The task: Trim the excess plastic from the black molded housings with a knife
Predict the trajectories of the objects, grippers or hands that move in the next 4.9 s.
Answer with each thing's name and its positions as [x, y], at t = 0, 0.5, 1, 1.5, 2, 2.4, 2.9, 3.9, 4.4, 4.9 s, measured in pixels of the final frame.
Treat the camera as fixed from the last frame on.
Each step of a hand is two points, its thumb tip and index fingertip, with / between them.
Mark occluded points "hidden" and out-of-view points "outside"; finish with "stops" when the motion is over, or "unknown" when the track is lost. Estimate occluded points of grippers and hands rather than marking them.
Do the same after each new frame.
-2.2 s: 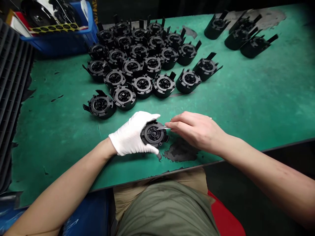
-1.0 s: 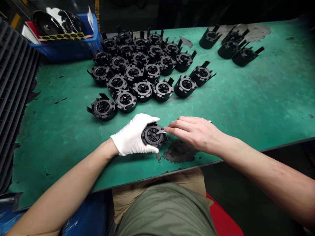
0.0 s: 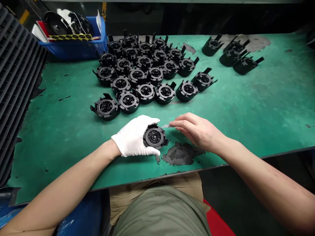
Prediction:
slim metal utility knife: [168, 126] [163, 128] [166, 129] [160, 131] [160, 133] [163, 134] [164, 138] [162, 142] [168, 139] [168, 138]
left hand: [159, 156]/[158, 119] [158, 154]/[158, 120] [155, 145]/[159, 119] [156, 160]/[161, 125] [157, 158]/[161, 125] [157, 161]/[160, 125] [162, 161]/[157, 129] [164, 161]/[156, 132] [160, 163]/[158, 130] [160, 161]/[162, 124]
right hand: [179, 128]/[170, 124] [173, 130]/[166, 127] [172, 130]/[167, 127] [167, 129]/[162, 128] [170, 129]/[163, 129] [173, 131]/[165, 131] [171, 143]/[168, 139] [171, 147]/[167, 146] [176, 144]/[173, 141] [175, 143]/[172, 139]

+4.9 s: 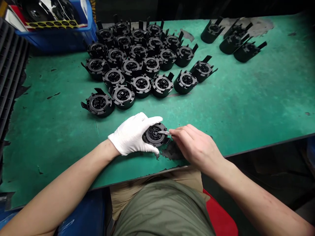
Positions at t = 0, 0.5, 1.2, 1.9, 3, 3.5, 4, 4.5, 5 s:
black molded plastic housing: [156, 135] [156, 135] [158, 128] [156, 131] [156, 129] [163, 139] outside [170, 126] [155, 132]
slim metal utility knife: [167, 133] [166, 136] [171, 131] [167, 128] [169, 132] [182, 137] outside [182, 154] [175, 161]
left hand: [159, 157]/[160, 118] [160, 157]/[160, 119] [161, 144]/[152, 127] [162, 148]/[158, 120] [161, 147]/[155, 116] [165, 151]/[160, 134] [150, 125]/[149, 114] [161, 160]/[154, 112] [159, 150]/[154, 108]
right hand: [174, 137]/[171, 134] [174, 140]/[171, 138] [177, 139]/[175, 134] [176, 134]/[171, 128] [177, 138]/[172, 133] [176, 134]/[173, 130] [251, 124]/[255, 124] [189, 127]/[184, 137] [169, 139]/[162, 143]

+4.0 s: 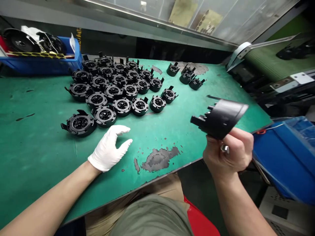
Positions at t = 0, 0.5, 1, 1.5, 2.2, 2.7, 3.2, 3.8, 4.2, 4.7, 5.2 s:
black molded plastic housing: [222, 119] [145, 140] [134, 146] [140, 147] [130, 145] [133, 146] stops
slim metal utility knife: [225, 149] [156, 163] [151, 171] [181, 135] [157, 155] [148, 140] [143, 138] stops
left hand: [129, 140]/[128, 131] [140, 172]/[133, 128] [138, 163]/[133, 126] [142, 161]/[141, 135] [135, 158]/[134, 128] [138, 167]/[137, 134] [139, 163]/[136, 142] [139, 162]/[135, 143] [139, 161]/[135, 143] [139, 161]/[136, 143] [139, 162]/[136, 141]
right hand: [195, 134]/[196, 134] [158, 140]/[158, 148] [146, 151]/[141, 156] [174, 134]/[172, 129] [156, 158]/[147, 155] [151, 145]/[147, 138] [157, 138]/[144, 136] [159, 138]/[145, 136] [159, 138]/[147, 137] [159, 137]/[148, 138] [153, 135]/[146, 135]

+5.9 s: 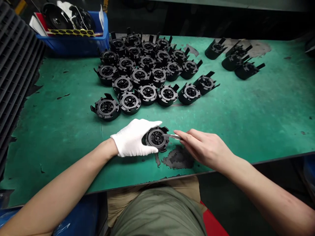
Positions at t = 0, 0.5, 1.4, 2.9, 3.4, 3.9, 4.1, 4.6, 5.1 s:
slim metal utility knife: [174, 136] [172, 137] [170, 137] [172, 144] [170, 141] [168, 139] [168, 138] stops
left hand: [156, 149]/[161, 124] [157, 155]/[162, 126] [159, 164]/[163, 129] [160, 159]/[153, 133] [158, 153]/[157, 130] [158, 150]/[159, 126] [158, 147]/[157, 124] [162, 153]/[155, 122] [163, 155]/[160, 121]
right hand: [185, 141]/[178, 133] [180, 141]/[174, 134] [186, 137]/[176, 134] [181, 148]/[175, 138] [180, 145]/[174, 141] [183, 144]/[174, 140] [182, 144]/[174, 139] [181, 141]/[173, 136] [181, 141]/[172, 137]

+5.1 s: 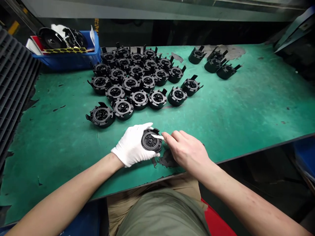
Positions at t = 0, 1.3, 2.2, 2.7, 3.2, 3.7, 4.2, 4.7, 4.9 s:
black molded plastic housing: [151, 141] [151, 141] [151, 141] [151, 141] [151, 141] [152, 142] [152, 142] [151, 147] [149, 150]
slim metal utility knife: [160, 137] [161, 136] [160, 136] [160, 133] [162, 134] [162, 135] [163, 135] [178, 139] [165, 143]
left hand: [158, 155]/[152, 124] [156, 155]/[152, 123] [156, 155]/[151, 124] [157, 155]/[153, 123] [156, 156]/[152, 124] [156, 159]/[155, 124] [156, 158]/[156, 124] [148, 145]/[157, 131] [149, 141]/[158, 137]
right hand: [174, 140]/[165, 137] [172, 138]/[165, 135] [172, 135]/[164, 133] [171, 132]/[163, 130] [173, 134]/[164, 131] [175, 133]/[165, 132] [174, 133]/[165, 131] [178, 143]/[172, 137] [171, 146]/[167, 141]

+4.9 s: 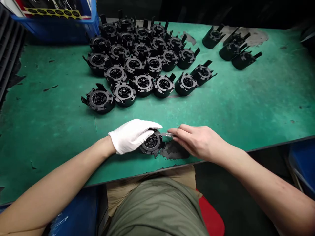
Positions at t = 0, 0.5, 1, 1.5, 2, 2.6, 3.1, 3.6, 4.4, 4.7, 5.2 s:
black molded plastic housing: [151, 141] [150, 143] [150, 143] [150, 143] [152, 131] [152, 129] [152, 129] [152, 131] [153, 133] stops
slim metal utility knife: [169, 134] [168, 143] [166, 143] [164, 143] [181, 128] [167, 128] [165, 131] [165, 132] [166, 138] stops
left hand: [152, 131]/[161, 128] [151, 129]/[159, 131] [151, 129]/[158, 131] [151, 130]/[158, 131] [142, 123]/[146, 124] [149, 122]/[154, 115] [146, 120]/[154, 116] [144, 120]/[153, 115] [147, 132]/[153, 112] [145, 132]/[154, 113] [147, 132]/[155, 119]
right hand: [175, 138]/[171, 133] [177, 146]/[171, 139] [180, 144]/[171, 138] [180, 141]/[168, 137] [180, 135]/[174, 128] [174, 131]/[171, 126] [181, 136]/[170, 129] [176, 133]/[170, 129] [171, 144]/[167, 135] [171, 146]/[167, 135] [174, 143]/[170, 140]

